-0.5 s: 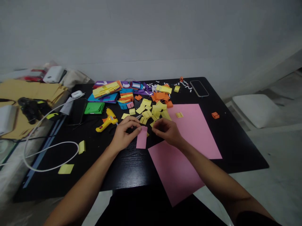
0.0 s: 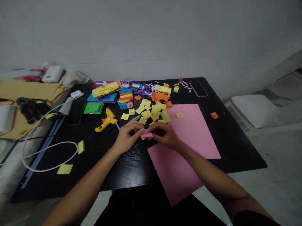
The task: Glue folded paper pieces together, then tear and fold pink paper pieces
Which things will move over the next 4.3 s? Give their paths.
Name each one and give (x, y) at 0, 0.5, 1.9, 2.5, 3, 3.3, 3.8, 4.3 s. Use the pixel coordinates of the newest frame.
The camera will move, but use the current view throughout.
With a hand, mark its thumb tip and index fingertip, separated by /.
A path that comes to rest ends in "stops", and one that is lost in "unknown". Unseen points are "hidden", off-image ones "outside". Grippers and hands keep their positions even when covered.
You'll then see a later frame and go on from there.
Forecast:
small folded pink paper piece: (147, 134) (146, 127) (148, 129) (147, 128) (146, 127) (145, 128) (145, 129) (144, 133)
left hand: (144, 129)/(144, 132) (148, 135)/(147, 131) (147, 132)/(149, 128) (146, 131)/(148, 130) (146, 133)/(149, 131) (144, 130)/(145, 124) (143, 130)/(147, 127) (145, 132)/(149, 129)
right hand: (149, 134)/(148, 132) (149, 130)/(149, 128) (149, 131)/(149, 128) (149, 130)/(149, 131) (149, 131)/(151, 124) (150, 129)/(153, 123) (151, 126)/(151, 123) (148, 130)/(148, 128)

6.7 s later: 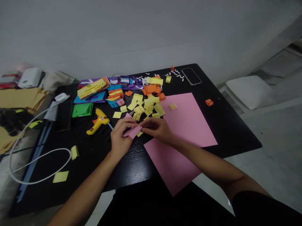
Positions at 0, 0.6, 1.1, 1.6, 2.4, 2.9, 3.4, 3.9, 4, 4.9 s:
small folded pink paper piece: (134, 130) (136, 126) (136, 122) (131, 119) (136, 122) (136, 121) (134, 120) (139, 119) stops
left hand: (139, 127)/(138, 126) (136, 125)/(134, 123) (141, 127)/(140, 131) (142, 125)/(140, 129) (143, 128)/(143, 128) (142, 127)/(139, 123) (143, 128)/(140, 123) (143, 129)/(141, 121) (143, 130)/(141, 120) (142, 128)/(138, 121)
right hand: (140, 131)/(140, 125) (142, 126)/(143, 123) (142, 125)/(142, 123) (140, 127)/(141, 124) (142, 127)/(143, 121) (142, 124)/(145, 121) (145, 126)/(142, 127) (142, 126)/(141, 121) (142, 126)/(141, 120) (143, 126)/(143, 126)

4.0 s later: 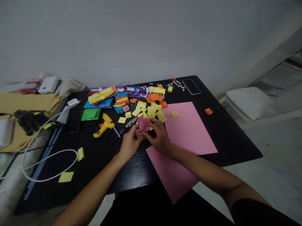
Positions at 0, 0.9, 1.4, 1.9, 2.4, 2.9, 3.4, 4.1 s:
left hand: (146, 135)/(144, 125) (145, 132)/(141, 126) (144, 133)/(143, 126) (145, 132)/(142, 127) (144, 132)/(142, 127) (143, 131)/(140, 127) (143, 130)/(139, 129) (141, 130)/(139, 126)
right hand: (145, 131)/(144, 125) (146, 131)/(146, 131) (147, 130)/(145, 130) (146, 131)/(146, 131) (146, 131)/(146, 131) (145, 131)/(144, 132) (146, 130)/(143, 131) (145, 132)/(146, 131)

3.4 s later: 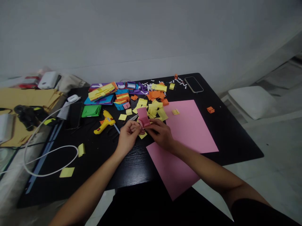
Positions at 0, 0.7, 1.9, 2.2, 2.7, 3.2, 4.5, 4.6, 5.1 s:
small folded pink paper piece: (144, 119) (142, 119) (146, 121) (145, 121) (144, 120) (144, 121) (145, 125) (145, 126) (144, 128)
right hand: (147, 128)/(144, 129) (146, 130)/(147, 129) (143, 129)/(149, 121) (143, 131)/(148, 122) (143, 129)/(150, 123) (146, 127)/(145, 125) (146, 127)/(150, 122) (146, 127)/(149, 122) (145, 128)/(148, 124)

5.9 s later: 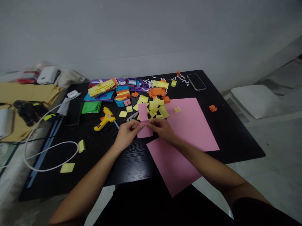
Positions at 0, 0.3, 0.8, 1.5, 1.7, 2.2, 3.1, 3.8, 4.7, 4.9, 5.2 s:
small folded pink paper piece: (144, 123) (145, 124) (146, 125) (144, 126) (143, 124) (145, 124) (145, 137) (145, 135) (146, 132) stops
left hand: (146, 125)/(142, 129) (146, 126)/(144, 129) (146, 126)/(145, 130) (144, 125)/(142, 129) (143, 124)/(141, 128) (143, 124)/(142, 127) (142, 132)/(144, 132) (141, 129)/(140, 132) (140, 128)/(142, 129) (141, 129)/(143, 129) (144, 128)/(143, 129)
right hand: (145, 124)/(148, 128) (145, 126)/(146, 126) (145, 126)/(145, 127) (145, 125)/(148, 127) (145, 125)/(147, 125) (146, 124)/(148, 126) (143, 133)/(145, 133) (144, 129)/(145, 127) (147, 126)/(146, 123) (144, 129)/(146, 124) (145, 128)/(147, 125)

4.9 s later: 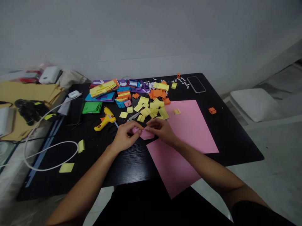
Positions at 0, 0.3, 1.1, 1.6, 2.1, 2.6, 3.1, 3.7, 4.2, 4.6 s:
small folded pink paper piece: (146, 134) (147, 134) (147, 134) (147, 135) (147, 132) (142, 131) (142, 126) (145, 131) (144, 134) (145, 135)
right hand: (145, 129)/(147, 125) (145, 129)/(147, 126) (145, 129)/(145, 130) (145, 129)/(145, 130) (148, 124)/(149, 128) (146, 128)/(148, 124) (145, 128)/(147, 128) (148, 127)/(147, 126) (143, 133)/(145, 129) (142, 133)/(145, 134)

